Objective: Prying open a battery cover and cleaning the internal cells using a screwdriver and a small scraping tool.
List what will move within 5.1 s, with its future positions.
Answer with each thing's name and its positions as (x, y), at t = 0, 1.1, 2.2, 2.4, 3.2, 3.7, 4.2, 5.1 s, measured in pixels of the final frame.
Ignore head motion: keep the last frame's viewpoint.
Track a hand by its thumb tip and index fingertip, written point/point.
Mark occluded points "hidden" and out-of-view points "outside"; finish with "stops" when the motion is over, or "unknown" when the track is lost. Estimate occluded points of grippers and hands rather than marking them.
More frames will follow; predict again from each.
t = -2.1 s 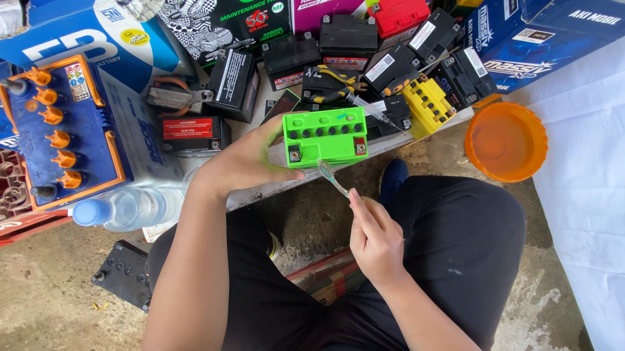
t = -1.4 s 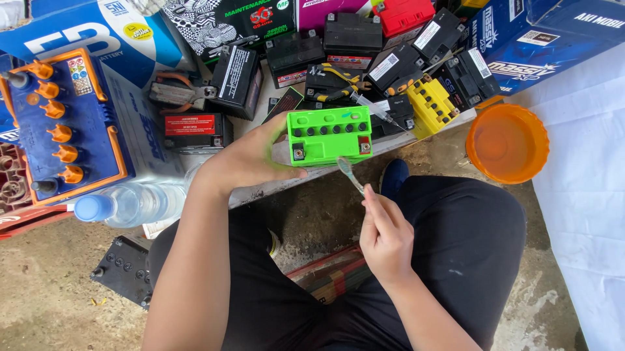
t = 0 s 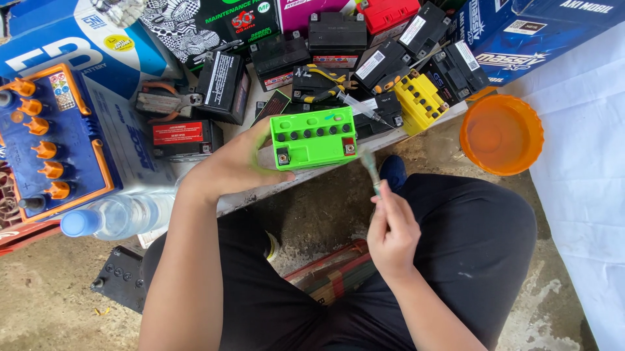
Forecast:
toothbrush with green-white handle: (376, 182) (353, 165) (338, 158) (341, 157) (336, 155) (311, 115) (374, 47) (326, 70)
left hand: (293, 182)/(298, 123) (289, 181)/(299, 130) (290, 183)/(300, 130) (291, 182)/(300, 128) (292, 182)/(299, 124) (291, 180)/(297, 120) (288, 180)/(299, 122) (348, 172)/(251, 131)
right hand: (382, 201)/(383, 179) (379, 196)/(364, 165) (415, 186)/(354, 149) (423, 188)/(360, 147) (427, 191)/(359, 142) (362, 130)/(323, 115) (383, 81)/(377, 51) (343, 96)/(335, 75)

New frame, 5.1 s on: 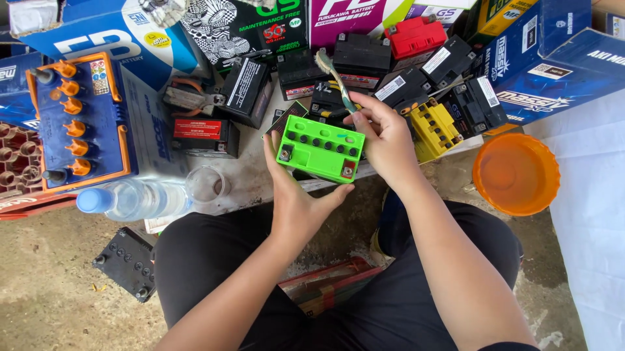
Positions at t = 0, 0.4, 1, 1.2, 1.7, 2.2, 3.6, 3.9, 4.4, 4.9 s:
toothbrush with green-white handle: (342, 88) (347, 105) (332, 118) (345, 117) (353, 170) (349, 160) (367, 174) (360, 189) (350, 149) (360, 178)
left hand: (350, 188)/(262, 136) (341, 199)/(257, 120) (340, 197)/(274, 110) (321, 203)/(290, 110) (317, 203)/(300, 108) (316, 198)/(303, 110) (315, 197)/(301, 108) (311, 196)/(302, 109) stops
right hand: (355, 114)/(350, 94) (360, 132)/(353, 110) (353, 138)/(341, 117) (362, 146)/(353, 122) (368, 201)/(357, 179) (362, 189)/(353, 170) (394, 191)/(376, 173) (393, 204)/(370, 186) (376, 172)/(357, 145) (391, 193)/(369, 174)

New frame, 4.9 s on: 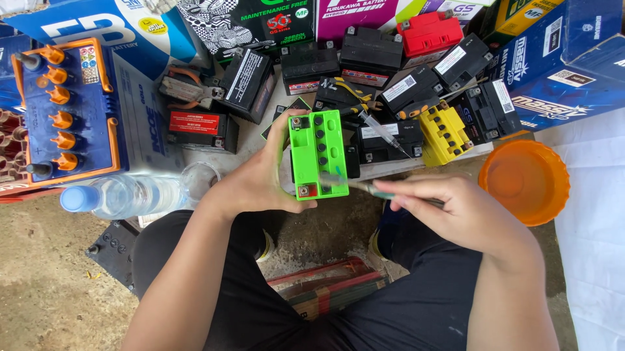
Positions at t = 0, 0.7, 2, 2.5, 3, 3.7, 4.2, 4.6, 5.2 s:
toothbrush with green-white handle: (365, 187) (336, 225) (328, 239) (350, 205) (347, 191) (353, 158) (358, 187) (353, 193) (338, 208)
left hand: (313, 204)/(308, 116) (314, 206)/(304, 115) (311, 208)/(293, 117) (310, 212)/(300, 118) (309, 209)/(298, 116) (308, 209)/(299, 114) (312, 210)/(282, 111) (312, 210)/(293, 111) (311, 209)/(303, 109)
right hand: (398, 205)/(375, 184) (348, 262)/(345, 234) (334, 272)/(337, 245) (347, 241)/(348, 207) (348, 232)/(347, 197) (362, 192)/(354, 163) (367, 221)/(360, 192) (359, 228)/(353, 202) (343, 242)/(337, 217)

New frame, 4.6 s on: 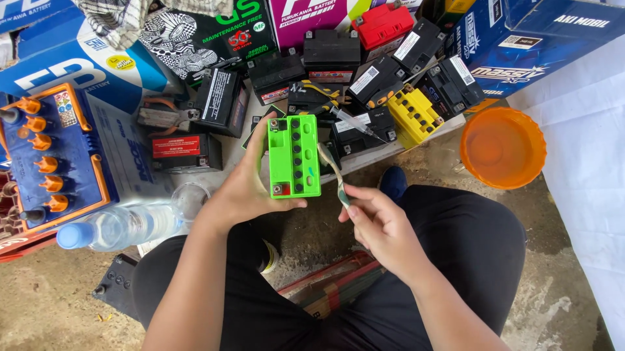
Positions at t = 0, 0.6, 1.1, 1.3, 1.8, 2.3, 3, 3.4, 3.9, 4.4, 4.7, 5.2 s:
toothbrush with green-white handle: (340, 182) (328, 199) (325, 189) (326, 201) (324, 204) (332, 179) (327, 164) (331, 171) (330, 188) (332, 211) (326, 158) (324, 160)
left hand: (304, 205)/(270, 115) (302, 203)/(278, 112) (304, 202)/(281, 110) (305, 203)/(283, 112) (304, 203)/(281, 112) (304, 203)/(282, 113) (305, 198)/(275, 106) stops
right hand: (351, 213)/(342, 190) (338, 230)/(329, 207) (332, 222)/(323, 199) (336, 231)/(328, 208) (334, 234)/(326, 212) (343, 212)/(336, 186) (354, 211)/(339, 172) (354, 212)/(342, 175) (357, 233)/(343, 195) (360, 259)/(346, 218) (347, 204)/(336, 164) (351, 202)/(334, 163)

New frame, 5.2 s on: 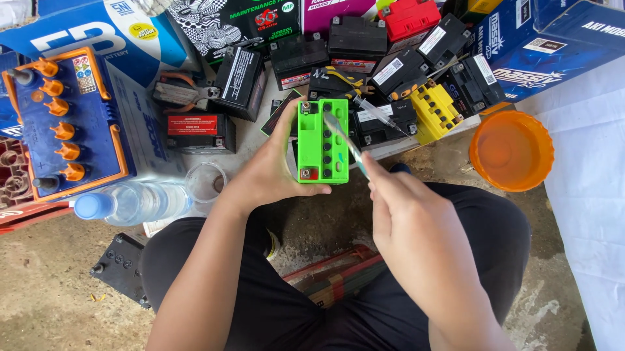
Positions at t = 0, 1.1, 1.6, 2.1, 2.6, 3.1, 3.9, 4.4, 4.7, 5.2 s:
green motorcycle battery: (323, 141) (321, 141) (322, 142) (322, 139) (322, 138) (318, 134) (310, 140) stops
toothbrush with green-white handle: (354, 152) (329, 170) (342, 148) (379, 62) (345, 63) (365, 85) (364, 170) (357, 151) (354, 169) (355, 164)
left hand: (328, 192)/(298, 98) (329, 192)/(299, 98) (330, 193)/(301, 99) (324, 190)/(303, 93) (353, 198)/(283, 136) (318, 178)/(288, 104) (312, 176)/(293, 118) (309, 176)/(289, 119) stops
right hand: (379, 196)/(364, 156) (350, 221)/(341, 180) (363, 194)/(354, 156) (385, 100)/(385, 71) (351, 99)/(345, 73) (369, 123)/(370, 101) (371, 209)/(363, 182) (364, 186)/(357, 161) (358, 199)/(351, 177) (359, 196)/(352, 170)

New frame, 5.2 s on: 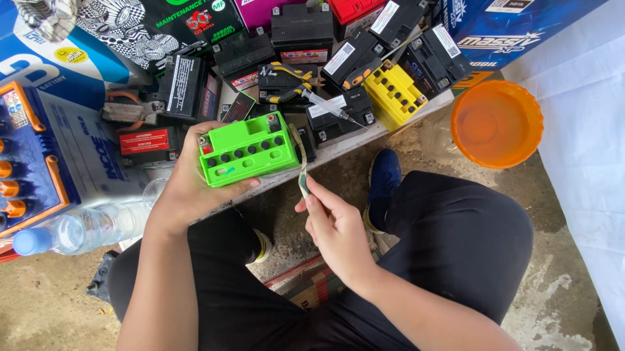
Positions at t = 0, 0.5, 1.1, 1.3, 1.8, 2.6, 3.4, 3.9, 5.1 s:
toothbrush with green-white handle: (304, 168) (303, 158) (302, 162) (303, 156) (311, 195) (302, 164) (311, 190) (250, 201) (259, 202)
right hand: (308, 202)/(303, 174) (309, 195)/(306, 167) (307, 191)/(305, 168) (310, 192)/(305, 164) (316, 236)/(313, 206) (308, 204)/(305, 175) (314, 235)/(311, 204) (276, 237)/(259, 211) (284, 236)/(269, 212)

